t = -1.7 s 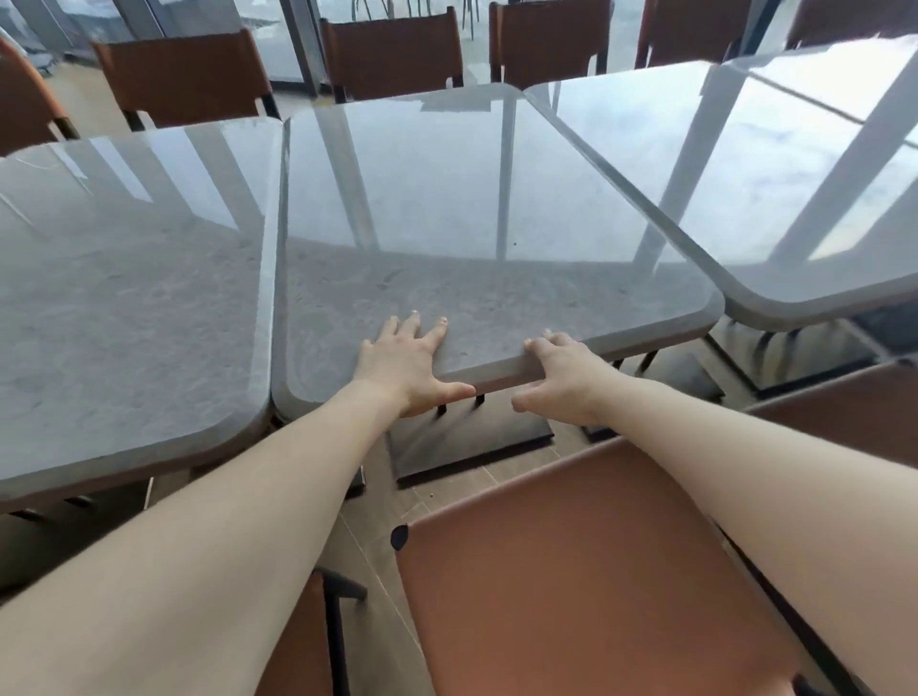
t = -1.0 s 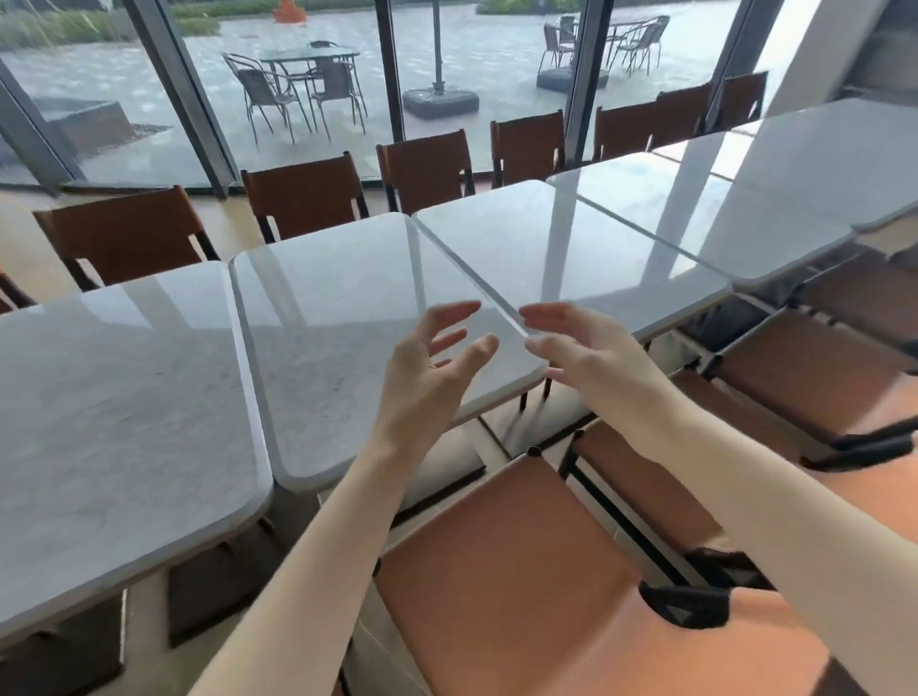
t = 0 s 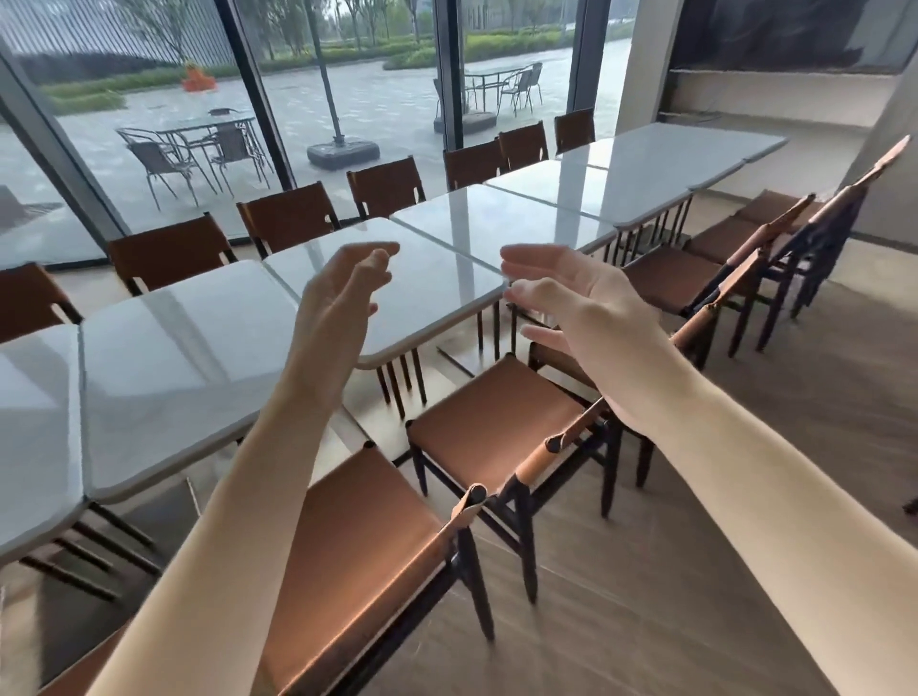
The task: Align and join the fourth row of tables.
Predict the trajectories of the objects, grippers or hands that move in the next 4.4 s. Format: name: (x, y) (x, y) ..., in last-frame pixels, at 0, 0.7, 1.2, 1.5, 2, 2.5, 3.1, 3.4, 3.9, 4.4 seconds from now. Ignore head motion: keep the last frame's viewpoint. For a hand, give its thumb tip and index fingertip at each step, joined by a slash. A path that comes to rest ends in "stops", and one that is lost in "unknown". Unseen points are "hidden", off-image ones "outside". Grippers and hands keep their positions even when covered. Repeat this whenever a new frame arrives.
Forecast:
left hand: (379, 255)/(403, 245) (490, 209)/(504, 202) (531, 174)/(542, 170) (515, 191)/(516, 192) (473, 254)/(463, 251) (446, 325)/(422, 302) (443, 334)/(420, 306) stops
right hand: (512, 283)/(496, 249) (625, 222)/(612, 199) (625, 185)/(611, 171) (592, 197)/(578, 183) (495, 239)/(484, 233) (457, 310)/(444, 288) (459, 315)/(440, 294) stops

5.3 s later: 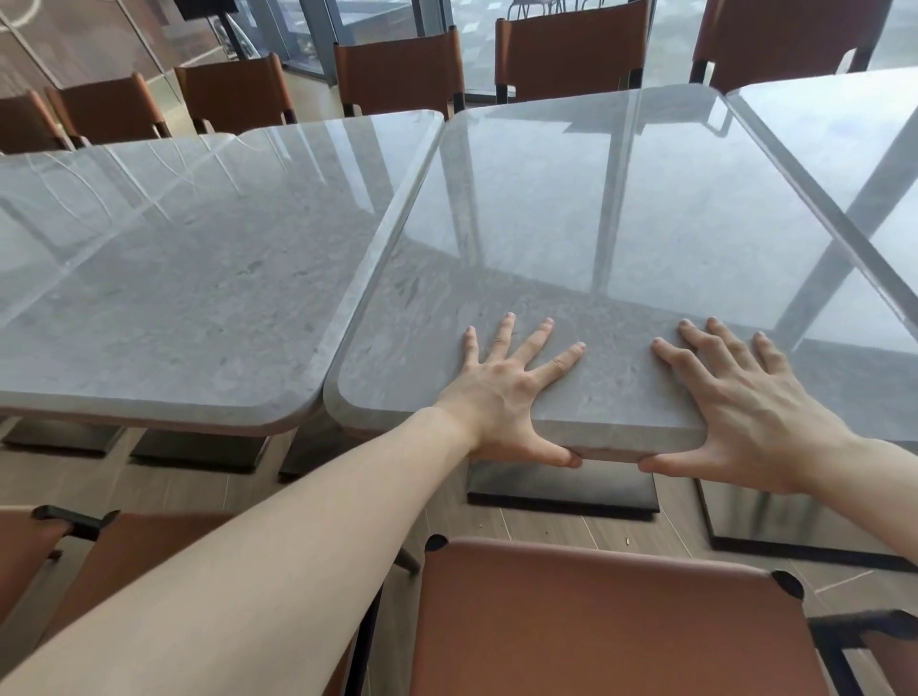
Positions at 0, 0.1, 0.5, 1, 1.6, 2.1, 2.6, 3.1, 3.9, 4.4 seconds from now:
grey marble-top table: (610, 251) (611, 250) (614, 251) (618, 253) (620, 264) (610, 277) (617, 286) (612, 296) (609, 292) (630, 289)
left hand: (576, 458)/(579, 340) (576, 452)/(579, 335) (576, 450)/(580, 333) (578, 451)/(558, 333) (479, 418)/(535, 347) (480, 423)/(532, 349) (477, 427)/(532, 349) (471, 445)/(530, 367) (263, 418)/(234, 436) (502, 414)/(483, 355)
right hand: (641, 464)/(656, 338) (641, 458)/(656, 334) (638, 456)/(654, 333) (648, 472)/(669, 361) (707, 434)/(681, 354) (713, 431)/(684, 361) (716, 439)/(682, 362) (715, 457)/(691, 382) (593, 400)/(630, 374) (652, 418)/(679, 362)

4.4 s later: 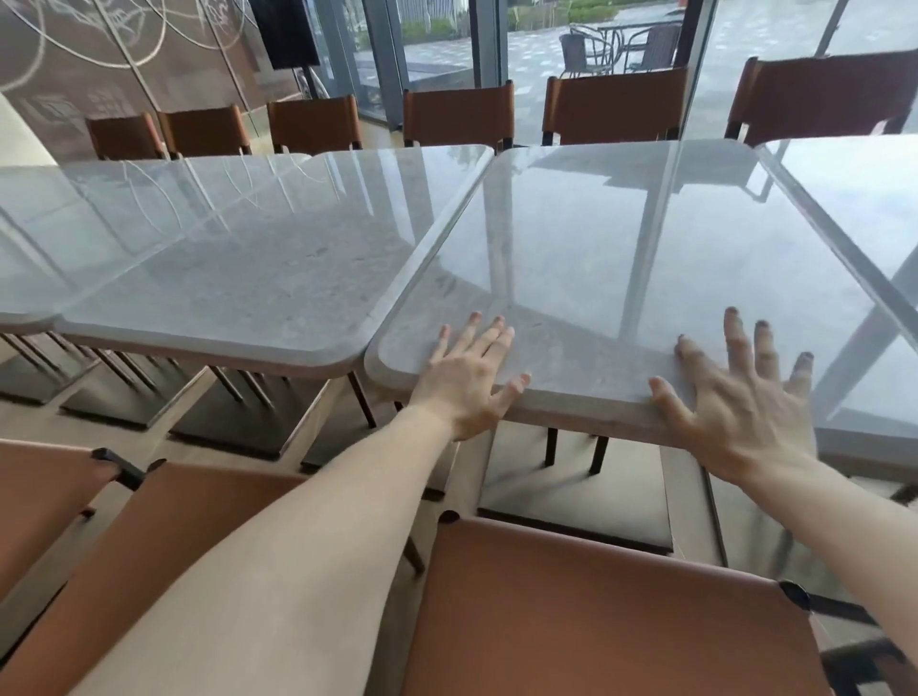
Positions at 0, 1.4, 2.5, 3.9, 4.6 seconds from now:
grey marble-top table: (645, 273) (643, 270) (881, 208) stops

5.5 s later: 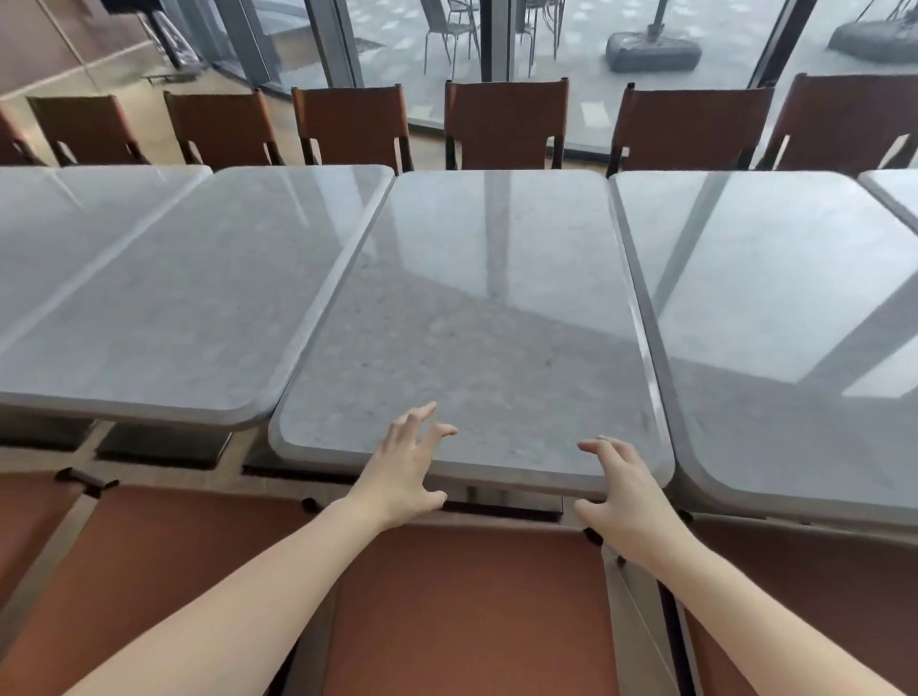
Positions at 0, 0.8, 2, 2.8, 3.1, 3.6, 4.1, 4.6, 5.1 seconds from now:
grey marble-top table: (488, 309) (496, 319) (493, 321) stops
left hand: (444, 495)/(454, 432) (440, 481)/(454, 398) (426, 486)/(437, 403) (426, 484)/(432, 397) (426, 485)/(433, 399) (425, 487)/(432, 400) (425, 484)/(432, 400) (427, 476)/(434, 395) (428, 470)/(435, 390)
right hand: (580, 503)/(577, 441) (515, 491)/(522, 405) (507, 493)/(526, 409) (505, 495)/(525, 406) (504, 493)/(526, 408) (504, 494)/(524, 409) (506, 494)/(524, 407) (505, 490)/(521, 402) (509, 480)/(524, 398)

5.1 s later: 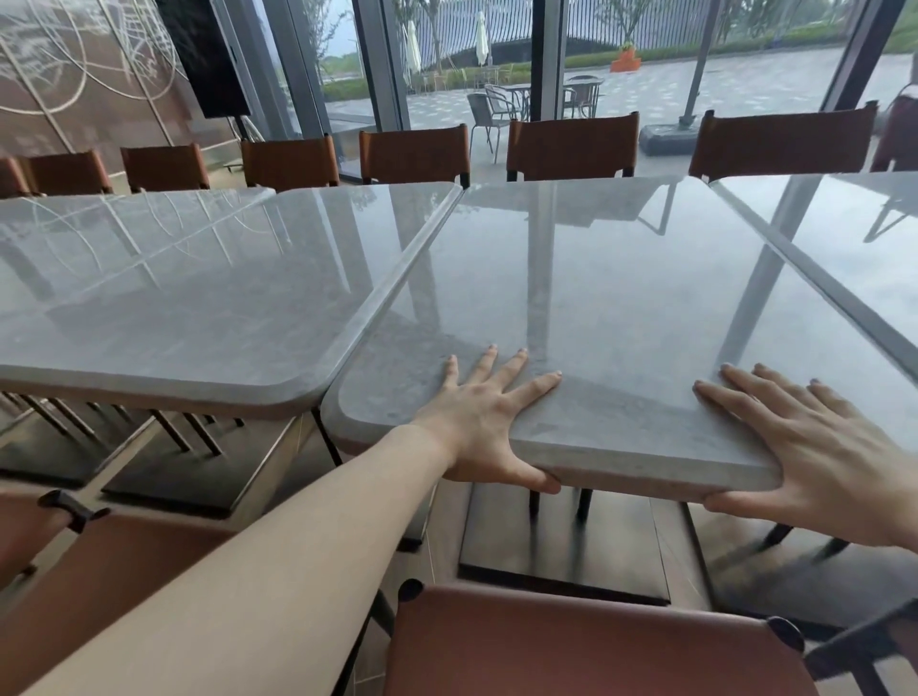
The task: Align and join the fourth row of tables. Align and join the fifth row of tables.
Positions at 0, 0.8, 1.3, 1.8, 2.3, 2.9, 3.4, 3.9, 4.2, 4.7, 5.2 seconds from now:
grey marble-top table: (602, 309) (602, 308) (602, 301) (601, 301) (598, 297) (595, 294) (598, 296) (598, 279) stops
left hand: (555, 483)/(557, 368) (555, 476)/(558, 363) (556, 468)/(560, 357) (553, 460)/(560, 352) (555, 457)/(561, 350) (555, 454)/(558, 350) (557, 453)/(561, 345) (553, 444)/(539, 370) (574, 406)/(595, 399) unknown
right hand: (709, 498)/(699, 379) (700, 489)/(695, 374) (699, 479)/(694, 369) (699, 470)/(691, 362) (704, 466)/(689, 356) (705, 462)/(691, 356) (702, 461)/(697, 351) (703, 471)/(693, 354) (716, 431)/(709, 402) unknown

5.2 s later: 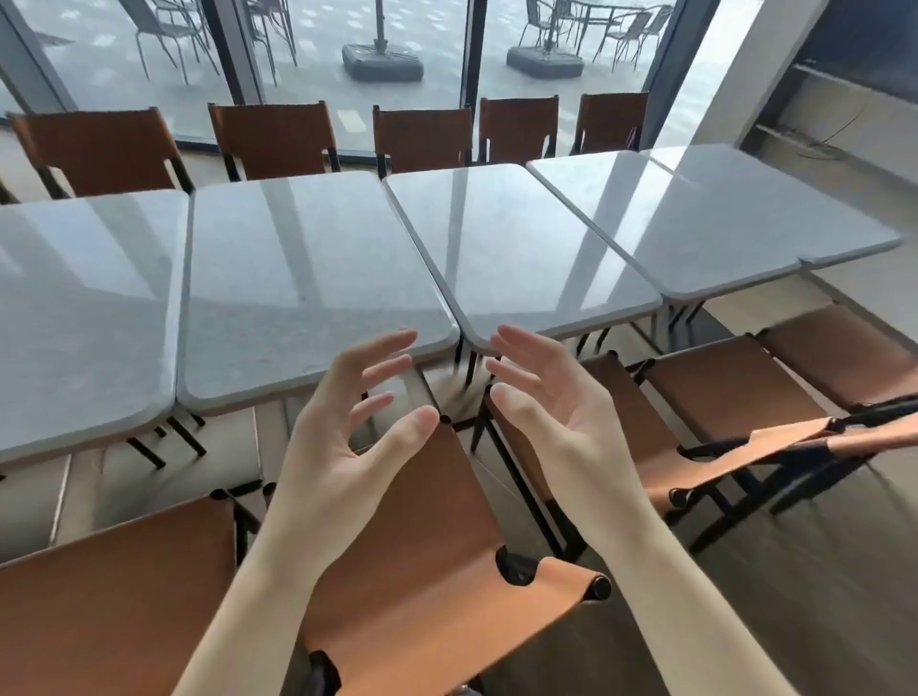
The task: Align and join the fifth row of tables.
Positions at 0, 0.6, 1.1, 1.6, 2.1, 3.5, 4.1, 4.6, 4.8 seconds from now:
left hand: (429, 410)/(416, 336) (628, 460)/(609, 348) outside outside outside (634, 271)/(623, 258) (572, 336)/(562, 289) stops
right hand: (496, 391)/(496, 333) (700, 428)/(709, 358) outside outside outside (722, 228)/(716, 212) (605, 297)/(588, 279) stops

